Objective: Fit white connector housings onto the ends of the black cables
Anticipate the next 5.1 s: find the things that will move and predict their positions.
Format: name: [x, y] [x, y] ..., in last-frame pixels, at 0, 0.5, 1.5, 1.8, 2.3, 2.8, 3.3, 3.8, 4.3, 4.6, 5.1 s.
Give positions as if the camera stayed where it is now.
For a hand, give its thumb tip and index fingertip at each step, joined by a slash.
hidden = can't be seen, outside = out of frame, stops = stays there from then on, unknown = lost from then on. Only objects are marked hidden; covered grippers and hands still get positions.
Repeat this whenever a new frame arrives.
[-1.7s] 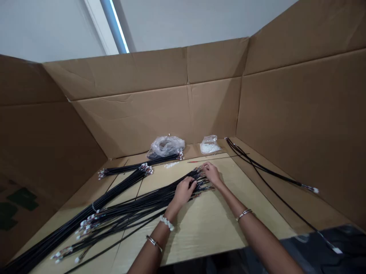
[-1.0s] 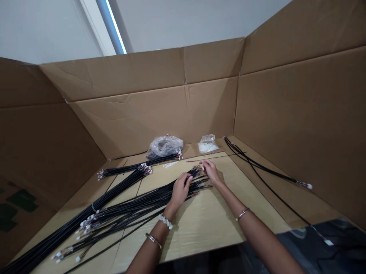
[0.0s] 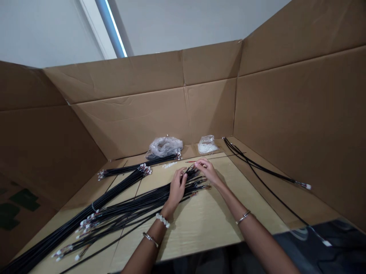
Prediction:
left hand: [186, 174]/[186, 169] [186, 170]/[187, 167] [182, 174]/[185, 174] [181, 174]/[184, 174] [179, 172]/[182, 173] [179, 172]/[182, 173] [180, 172]/[183, 175] [181, 170]/[184, 176] [181, 174]/[182, 172] [181, 174]/[184, 172] [182, 176]/[185, 174]
right hand: [194, 164]/[194, 166] [192, 163]/[192, 166] [187, 166]/[187, 171] [188, 166]/[187, 170] [184, 172]/[185, 171] [185, 170]/[185, 171] [184, 172]/[184, 173] [185, 171]/[186, 171] [187, 170]/[186, 171] stops

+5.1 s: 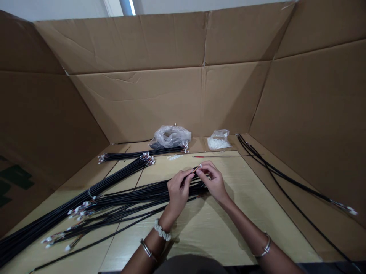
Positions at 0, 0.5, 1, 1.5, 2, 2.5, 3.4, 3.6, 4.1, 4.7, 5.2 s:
black cable with white connector housing: [194, 169] [194, 169] [194, 169] [195, 169] [195, 169] [194, 168] [194, 169] [194, 169] [194, 169] [192, 169] [187, 154]
left hand: [192, 175]/[195, 173] [193, 175]/[195, 174] [193, 175]/[196, 174] [192, 175]/[196, 174] [193, 175]/[196, 175] [192, 172]/[194, 174] [192, 172]/[193, 173] [192, 171]/[193, 173] [193, 171]/[193, 173] [189, 165]/[188, 169] [187, 154]/[185, 156]
right hand: [197, 170]/[196, 173] [198, 170]/[197, 172] [196, 172]/[195, 174] [197, 171]/[197, 172] [196, 171]/[197, 173] [195, 172]/[196, 175] [196, 170]/[197, 172] [196, 170]/[196, 173] [198, 169]/[198, 169] [198, 168]/[198, 172] [191, 152]/[194, 162]

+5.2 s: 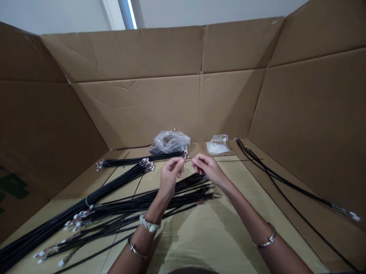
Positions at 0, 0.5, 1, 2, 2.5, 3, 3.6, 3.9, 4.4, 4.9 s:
black cable with white connector housing: [186, 160] [171, 137] [176, 144] [177, 149] [170, 143] [171, 145] [170, 145] [170, 144] [175, 148] [174, 147]
left hand: [186, 160]/[184, 162] [165, 132]/[164, 137] [166, 139]/[169, 142] [168, 156]/[170, 157] [161, 155]/[168, 152] [164, 157]/[177, 152] [156, 152]/[173, 157] [155, 153]/[174, 156] [157, 158]/[170, 162] [158, 153]/[167, 153]
right hand: [190, 158]/[194, 168] [185, 139]/[180, 141] [187, 141]/[189, 151] [184, 143]/[187, 159] [181, 155]/[174, 150] [179, 152]/[183, 160] [187, 160]/[186, 156] [181, 154]/[176, 155] [184, 145]/[185, 150] [180, 146]/[180, 149]

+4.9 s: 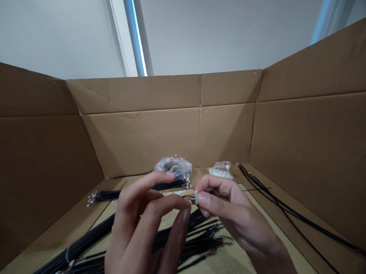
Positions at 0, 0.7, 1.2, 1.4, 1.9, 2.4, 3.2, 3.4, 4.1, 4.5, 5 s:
black cable with white connector housing: [188, 198] [189, 198] [189, 198] [188, 198] [186, 194] [187, 193] [186, 194] [186, 194] [185, 195] [185, 192] [183, 189]
left hand: [172, 205]/[182, 206] [173, 205]/[181, 205] [172, 205]/[183, 203] [168, 204]/[182, 204] [169, 204]/[180, 200] [168, 205]/[183, 199] [169, 204]/[183, 202] [170, 206]/[182, 203] [173, 204]/[185, 203] [173, 203]/[184, 202] [174, 195]/[179, 194]
right hand: [195, 199]/[194, 200] [197, 197]/[196, 201] [196, 196]/[196, 202] [196, 196]/[196, 201] [191, 197]/[194, 206] [193, 194]/[196, 202] [191, 196]/[195, 203] [192, 195]/[196, 205] [191, 197]/[195, 207] [192, 196]/[194, 206] [200, 189]/[197, 197]

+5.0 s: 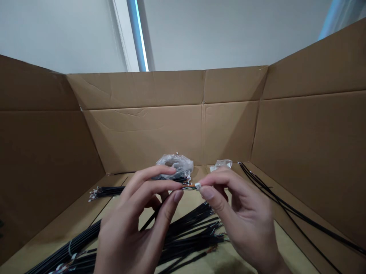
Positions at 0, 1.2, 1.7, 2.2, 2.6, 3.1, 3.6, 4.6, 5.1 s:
black cable with white connector housing: [186, 186] [189, 199] [189, 193] [187, 193] [185, 194] [184, 187] [181, 186] [183, 185] [188, 187]
left hand: [176, 193]/[181, 191] [187, 203]/[193, 210] [185, 194]/[192, 196] [180, 198]/[186, 196] [185, 198]/[182, 182] [178, 191]/[181, 194] [178, 194]/[180, 197] [178, 195]/[184, 196] [182, 201]/[193, 200]
right hand: [203, 187]/[200, 195] [194, 188]/[195, 203] [196, 186]/[196, 204] [199, 182]/[199, 201] [201, 178]/[204, 198] [203, 178]/[198, 192] [193, 189]/[191, 197] [194, 187]/[192, 195] [201, 192]/[199, 198]

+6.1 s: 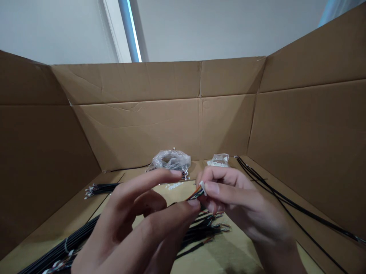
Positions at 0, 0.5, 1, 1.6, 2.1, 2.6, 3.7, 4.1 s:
black cable with white connector housing: [192, 196] [185, 200] [189, 186] [185, 179] stops
left hand: [186, 212]/[194, 210] [172, 215]/[203, 202] [178, 205]/[193, 198] [178, 190]/[184, 186] [176, 190]/[182, 187] [175, 192]/[180, 190] stops
right hand: [201, 183]/[203, 198] [200, 182]/[202, 196] [198, 176]/[200, 191] [193, 176]/[195, 188] [192, 176]/[194, 187] [194, 176]/[194, 187] [191, 176]/[193, 189] [190, 177]/[193, 190]

